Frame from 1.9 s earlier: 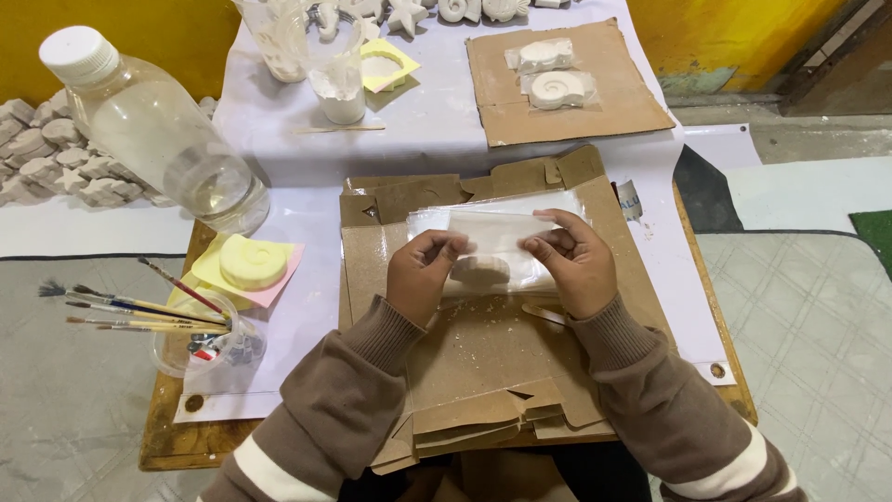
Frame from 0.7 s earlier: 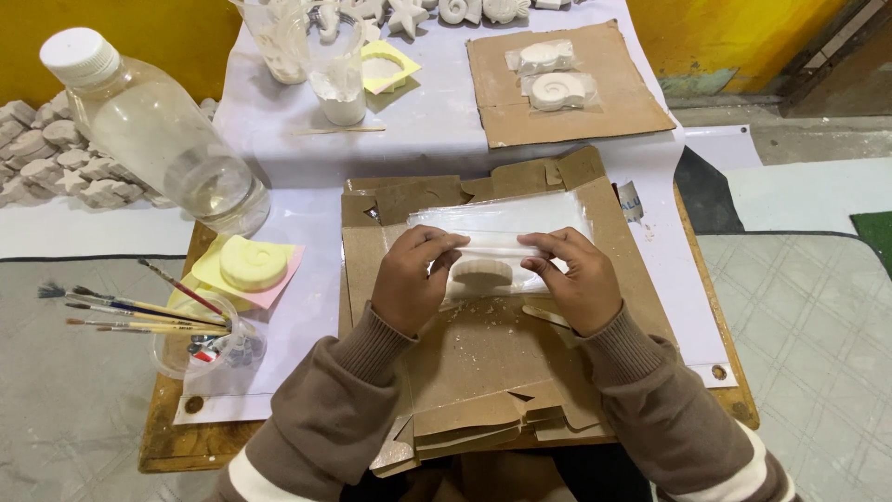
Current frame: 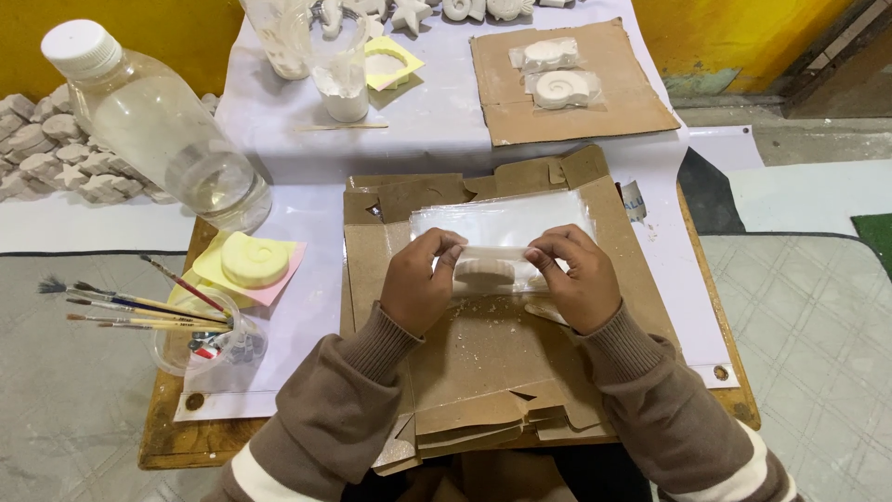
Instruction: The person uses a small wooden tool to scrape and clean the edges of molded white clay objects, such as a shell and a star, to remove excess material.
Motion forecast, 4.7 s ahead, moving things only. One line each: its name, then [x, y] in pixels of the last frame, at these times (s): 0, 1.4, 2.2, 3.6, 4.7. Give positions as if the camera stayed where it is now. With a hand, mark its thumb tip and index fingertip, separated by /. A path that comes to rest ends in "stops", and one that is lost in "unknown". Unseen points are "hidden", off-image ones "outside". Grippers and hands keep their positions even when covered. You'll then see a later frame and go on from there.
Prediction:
left hand: [457, 246]/[463, 247] [484, 264]/[474, 239] [449, 245]/[451, 226] [461, 255]/[463, 240] [472, 252]/[458, 239]
right hand: [529, 249]/[528, 251] [503, 265]/[511, 224] [532, 243]/[521, 228] [472, 308]/[472, 266] [498, 274]/[501, 238]

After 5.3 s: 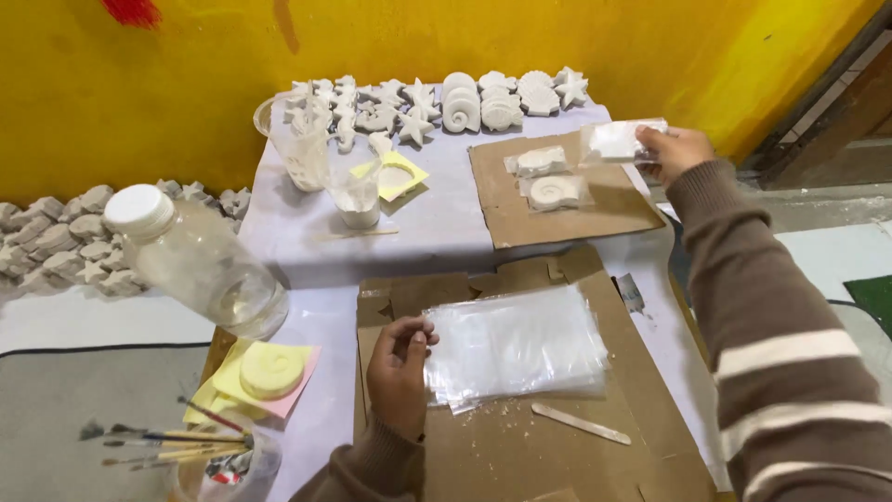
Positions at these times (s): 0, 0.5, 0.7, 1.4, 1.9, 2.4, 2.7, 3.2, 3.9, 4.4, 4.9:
white clay shell in a clear plastic bag: [619, 141] [594, 152] stops
white clay fish: [502, 116] [502, 116] [502, 116] [502, 116] [502, 116] [502, 116] [502, 116] [502, 116] [496, 116] [528, 76] [483, 306]
left hand: [422, 336]/[426, 326] [418, 338]/[421, 327] [417, 337]/[419, 326] [447, 341]/[452, 335] [461, 362]/[456, 324] [442, 339]/[445, 313] [441, 345]/[448, 324] [445, 359]/[453, 335] [445, 357]/[452, 334] [437, 349]/[446, 322] [436, 325]/[455, 308]
right hand: [638, 127]/[638, 137] [612, 133]/[626, 143] [604, 137]/[615, 149] [527, 363]/[518, 324] [524, 344]/[520, 328] [534, 333]/[531, 323] [568, 271]/[554, 228] [565, 110]/[547, 101] [512, 127]/[504, 107] [530, 93]/[542, 71] [492, 312]/[487, 288]

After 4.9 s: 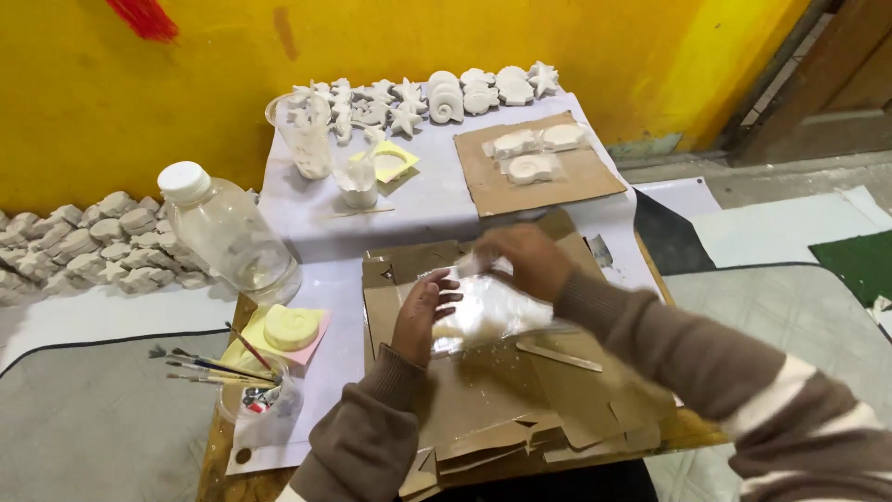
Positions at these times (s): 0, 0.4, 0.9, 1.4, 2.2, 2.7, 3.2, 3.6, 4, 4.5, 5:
white clay fish: [471, 264] [486, 101] [465, 92] [485, 109] stops
white clay star: [406, 121] [406, 121] [406, 121] [396, 113] [445, 262] [428, 305] [425, 297] [451, 313] [456, 316] [470, 319] [470, 325]
flat wooden stick: [559, 357] [559, 357] [559, 357] [559, 357] [559, 357] [559, 357] [538, 370] [523, 298] [486, 304] [502, 301] [504, 304]
left hand: [430, 284]/[447, 271] [455, 340]/[457, 322] [456, 353]/[467, 333] [450, 325]/[462, 312] [419, 318]/[428, 281] [417, 287]/[426, 286] [424, 298]/[421, 274] [448, 329]/[437, 287] [468, 338]/[449, 299] [476, 346]/[449, 298] [470, 347]/[449, 304]
right hand: [480, 271]/[475, 248] [508, 106]/[496, 95] [486, 95]/[471, 77] [407, 127]/[391, 101] [455, 238]/[441, 254] [549, 339]/[549, 331] [549, 372]/[552, 368] [514, 283]/[505, 281] [506, 308]/[494, 298] [524, 309]/[511, 296] [523, 317]/[517, 301]

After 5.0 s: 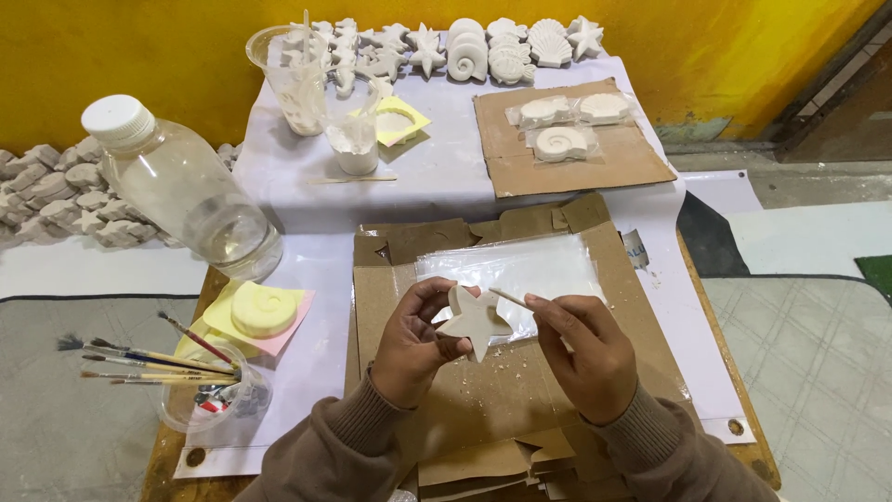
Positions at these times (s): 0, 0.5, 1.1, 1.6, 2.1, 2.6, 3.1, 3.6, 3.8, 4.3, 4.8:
flat wooden stick: [521, 303] [515, 298] [508, 313] [512, 313] [527, 302] [520, 316] [523, 312] [541, 304] [535, 303] [528, 304] [516, 317]
right hand: [540, 314]/[534, 296] [534, 314]/[530, 295] [524, 327]/[518, 307] [525, 331]/[521, 310] [540, 317]/[536, 298] [530, 327]/[521, 308] [528, 330]/[527, 310] [547, 319]/[544, 299] [544, 319]/[540, 298] [543, 318]/[540, 299] [529, 331]/[525, 312]

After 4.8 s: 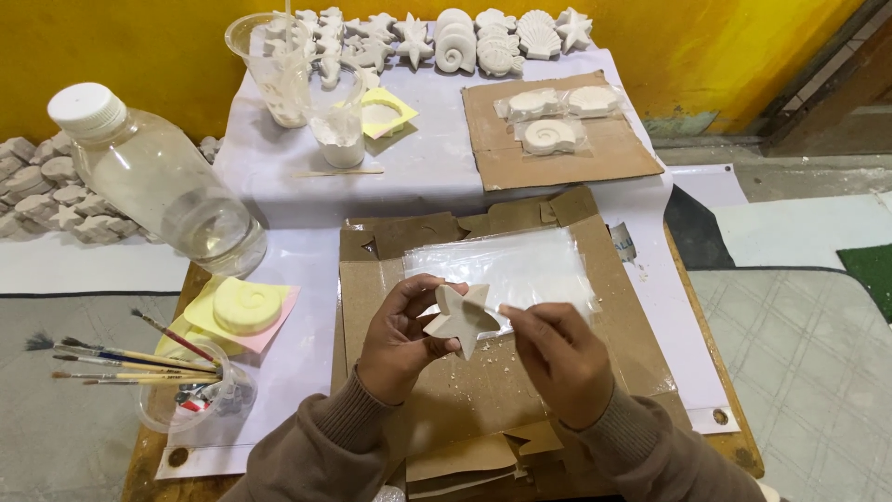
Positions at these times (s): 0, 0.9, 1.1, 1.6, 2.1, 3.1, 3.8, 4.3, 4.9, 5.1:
flat wooden stick: [499, 311] [493, 316] [485, 333] [482, 341] [485, 328] [492, 321] [498, 311] [494, 316] [496, 312] [492, 321]
right hand: [516, 325]/[511, 306] [509, 329]/[505, 311] [500, 345]/[494, 325] [497, 350]/[488, 333] [494, 345]/[491, 325] [500, 336]/[499, 316] [514, 317]/[505, 303] [511, 319]/[499, 311] [515, 316]/[501, 308] [510, 322]/[495, 316]

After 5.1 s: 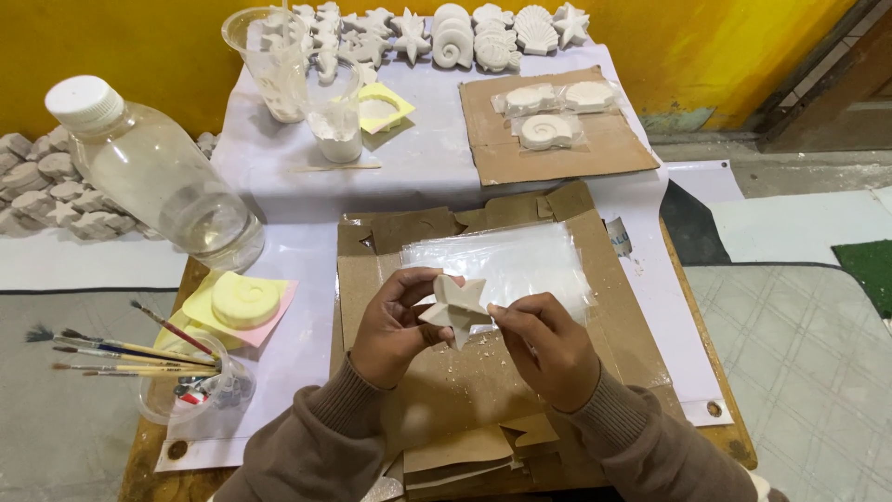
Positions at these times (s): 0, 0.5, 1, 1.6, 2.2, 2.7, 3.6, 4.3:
white clay star: [456, 307] [463, 314] [467, 324] [464, 321] [452, 302] [446, 295] [439, 288] [437, 288]
left hand: [452, 333]/[437, 275] [458, 339]/[444, 280] [461, 347]/[452, 290] [460, 347]/[451, 287] [452, 328]/[434, 278] [447, 320]/[423, 274] [440, 312]/[412, 267] [438, 315]/[410, 267]
right hand: [505, 315]/[490, 308] [509, 309]/[495, 303] [513, 301]/[500, 296] [510, 304]/[498, 297] [503, 315]/[497, 299] [494, 322]/[491, 304] [492, 323]/[486, 309] [492, 329]/[486, 315]

